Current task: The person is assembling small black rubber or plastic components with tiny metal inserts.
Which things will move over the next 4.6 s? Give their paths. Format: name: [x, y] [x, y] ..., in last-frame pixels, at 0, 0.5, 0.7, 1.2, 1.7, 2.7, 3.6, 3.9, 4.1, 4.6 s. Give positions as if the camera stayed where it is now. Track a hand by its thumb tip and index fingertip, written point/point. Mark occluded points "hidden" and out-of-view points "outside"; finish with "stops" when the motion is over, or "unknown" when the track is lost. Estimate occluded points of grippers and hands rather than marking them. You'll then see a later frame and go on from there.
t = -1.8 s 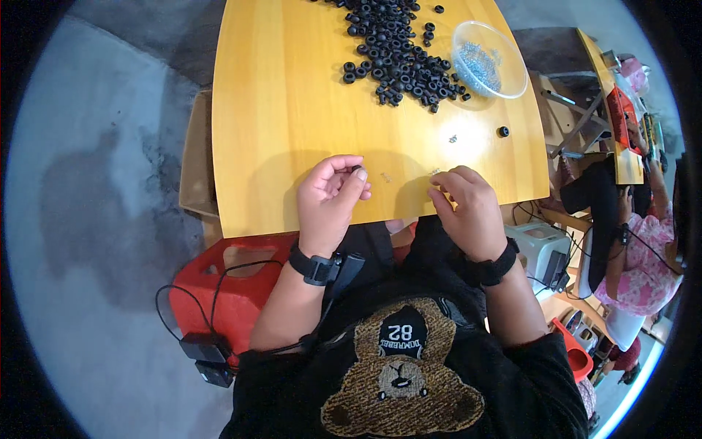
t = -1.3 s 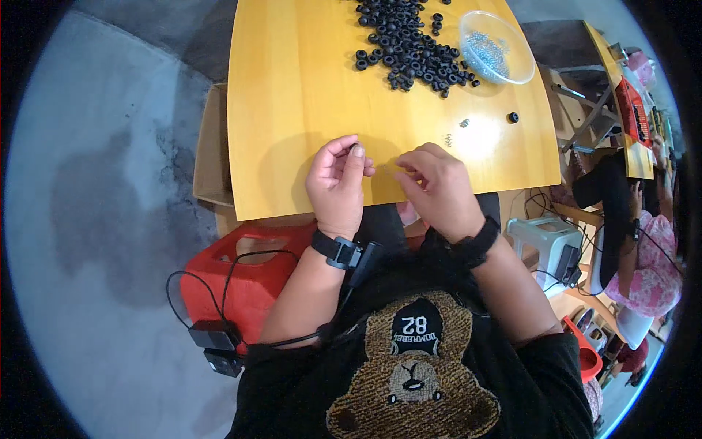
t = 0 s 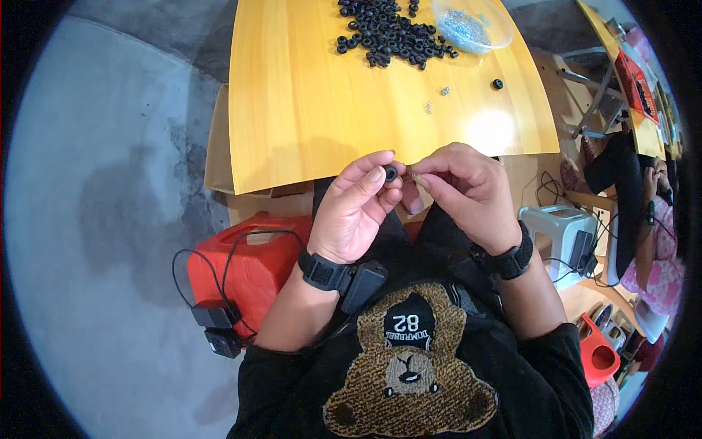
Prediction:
black round plastic housing: [389, 172] [386, 184] [387, 188] [393, 194] [380, 184] [360, 161] [400, 190] [404, 196] [404, 201] [414, 213]
small metal spring: [407, 177] [408, 191] [394, 194] [387, 189] [381, 185] [361, 162] [401, 191] [405, 197] [405, 203] hidden
small black plastic plunger: hidden hidden hidden hidden hidden [435, 70] [415, 190] [417, 195] [421, 194] [423, 204]
left hand: [371, 170]/[386, 153] [374, 184]/[385, 168] [380, 188]/[389, 175] [383, 187]/[401, 180] [367, 177]/[379, 174] [348, 156]/[356, 153] [386, 182]/[395, 176] [391, 189]/[397, 183] [392, 193]/[398, 188] [405, 204]/[413, 197]
right hand: [426, 181]/[424, 172] [422, 197]/[418, 189] [411, 197]/[407, 190] [401, 198]/[406, 190] [412, 148]/[416, 143] [437, 73]/[443, 72] [419, 192]/[421, 185] [420, 201]/[423, 192] [424, 201]/[427, 189] [429, 209]/[428, 190]

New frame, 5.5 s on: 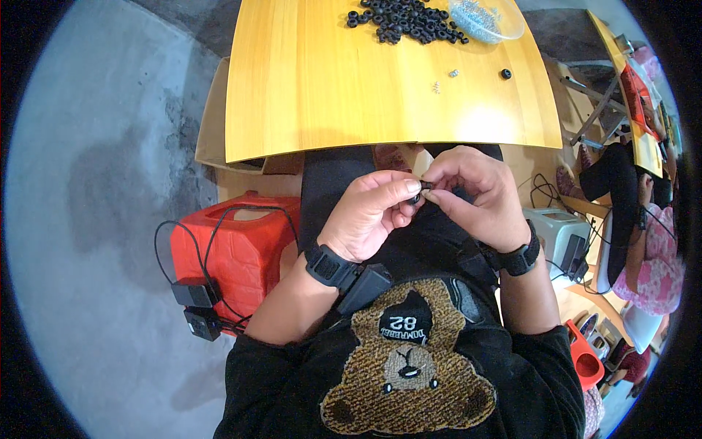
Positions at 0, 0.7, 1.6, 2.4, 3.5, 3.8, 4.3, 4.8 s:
black round plastic housing: [414, 196] [414, 178] [413, 183] [414, 172] [413, 172] [413, 176] [411, 184] [411, 189]
left hand: [411, 182]/[417, 183] [400, 169]/[412, 163] [409, 179]/[407, 167] [399, 172]/[407, 159] [405, 178]/[405, 153] [404, 182]/[403, 159] [405, 181]/[391, 155] [404, 187]/[400, 160]
right hand: [435, 193]/[433, 179] [436, 180]/[434, 175] [428, 190]/[426, 174] [430, 175]/[433, 171] [428, 187]/[435, 179] [427, 190]/[437, 184] [420, 205]/[407, 168] [415, 210]/[402, 179]

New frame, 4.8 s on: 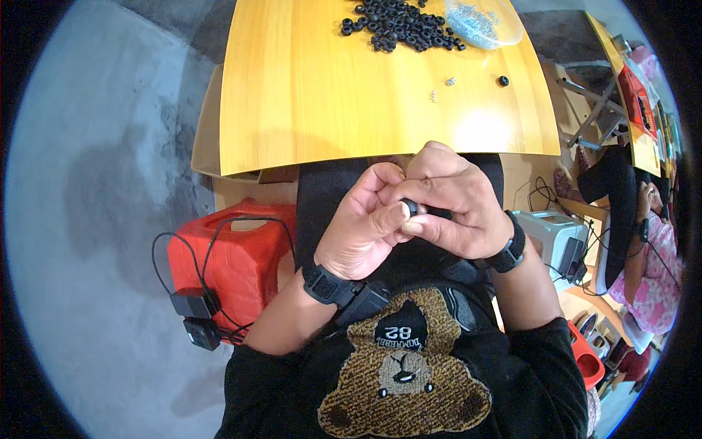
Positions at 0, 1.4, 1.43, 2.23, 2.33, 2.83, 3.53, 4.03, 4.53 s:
black round plastic housing: [408, 207] [401, 202] [401, 203] [374, 200] [350, 195] hidden hidden hidden hidden
small black plastic plunger: hidden hidden hidden hidden hidden hidden hidden [403, 64] [407, 97]
left hand: [401, 206]/[397, 176] [392, 196]/[391, 182] [392, 196]/[393, 183] [362, 187]/[374, 176] [330, 180]/[341, 171] [204, 170]/[215, 164] [209, 176]/[208, 175] [291, 139]/[285, 134] [366, 126]/[362, 118]
right hand: [412, 230]/[398, 198] [397, 222]/[394, 202] [398, 223]/[394, 204] [377, 220]/[371, 194] [368, 210]/[363, 182] [441, 161]/[439, 155] [405, 44]/[398, 42] [425, 77]/[409, 73] [420, 80]/[415, 76]

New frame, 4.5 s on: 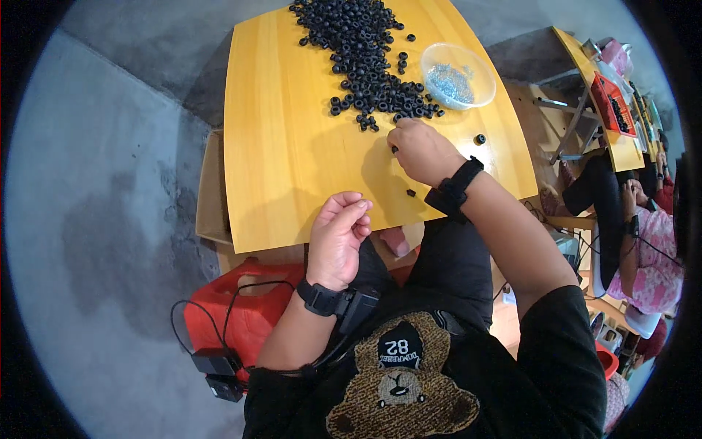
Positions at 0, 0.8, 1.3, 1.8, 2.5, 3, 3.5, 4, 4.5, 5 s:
black round plastic housing: [394, 148] [459, 221] [426, 211] [392, 203] hidden hidden hidden hidden hidden hidden
small metal spring: [417, 164] [417, 164] [417, 164] [417, 164] [414, 158] [411, 161] [420, 172] [426, 166] [431, 160] [435, 168]
small black plastic plunger: hidden [404, 148] [390, 132] stops
left hand: [362, 204]/[357, 196] [404, 195]/[408, 161] [396, 198]/[390, 184] [387, 203]/[388, 199] [394, 207]/[394, 203] unknown
right hand: [405, 149]/[400, 145] [461, 230]/[461, 218] [431, 218]/[428, 208] [433, 176]/[431, 170] [425, 159]/[423, 159] [420, 161]/[419, 159] [429, 163]/[430, 161] [426, 182]/[422, 178] [439, 165]/[438, 159] [438, 166]/[439, 159]

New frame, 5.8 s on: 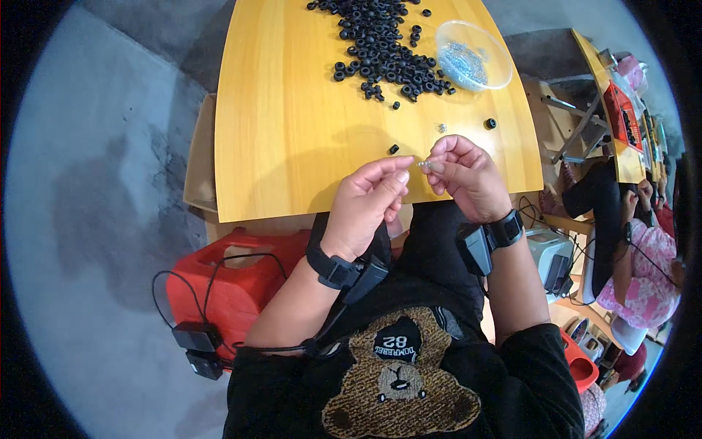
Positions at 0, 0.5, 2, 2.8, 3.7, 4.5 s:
black round plastic housing: hidden hidden [380, 169] [399, 203] [392, 212] [384, 208]
small metal spring: [423, 165] [420, 157] [427, 142] [421, 202] [408, 212] [401, 215]
left hand: [401, 175]/[409, 170] [420, 170]/[420, 162] [370, 167]/[379, 158] [387, 196]/[400, 191] [384, 217]/[390, 198] [372, 205]/[385, 196]
right hand: [437, 165]/[437, 151] [428, 166]/[427, 153] [435, 142]/[439, 134] [435, 199]/[436, 186] [424, 213]/[425, 202] [417, 216]/[415, 203]

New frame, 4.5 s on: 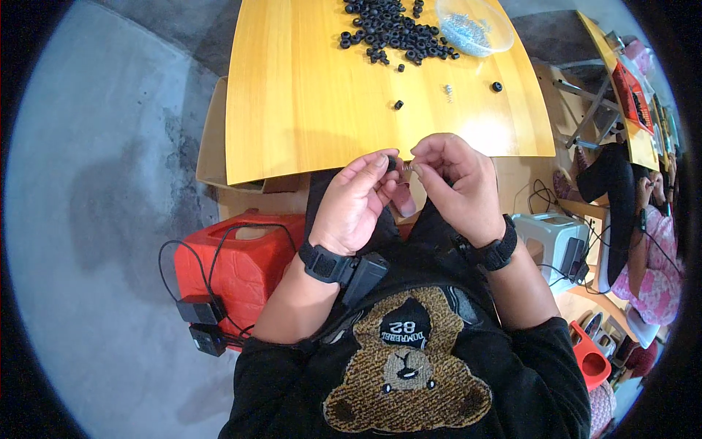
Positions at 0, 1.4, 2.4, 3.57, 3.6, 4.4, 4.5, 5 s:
black round plastic housing: [391, 164] [388, 174] [362, 158] [408, 176] [407, 175] [406, 182] [406, 183] [407, 176]
small metal spring: [408, 168] hidden [364, 159] hidden hidden hidden hidden hidden
small black plastic plunger: [398, 104] [398, 104] [400, 106] [415, 177] [415, 176] [411, 182] [410, 183] [412, 175]
left hand: [378, 159]/[392, 153] [374, 168]/[387, 162] [348, 153]/[361, 148] [392, 167]/[403, 162] [393, 167]/[404, 162] [403, 177]/[400, 171] [401, 178]/[399, 171] [399, 172]/[399, 167]
right hand: [423, 166]/[420, 153] [393, 172]/[397, 166] [414, 109]/[404, 101] [422, 181]/[423, 172] [421, 182]/[423, 173] [420, 188]/[417, 172] [418, 192]/[417, 173] [414, 181]/[413, 174]

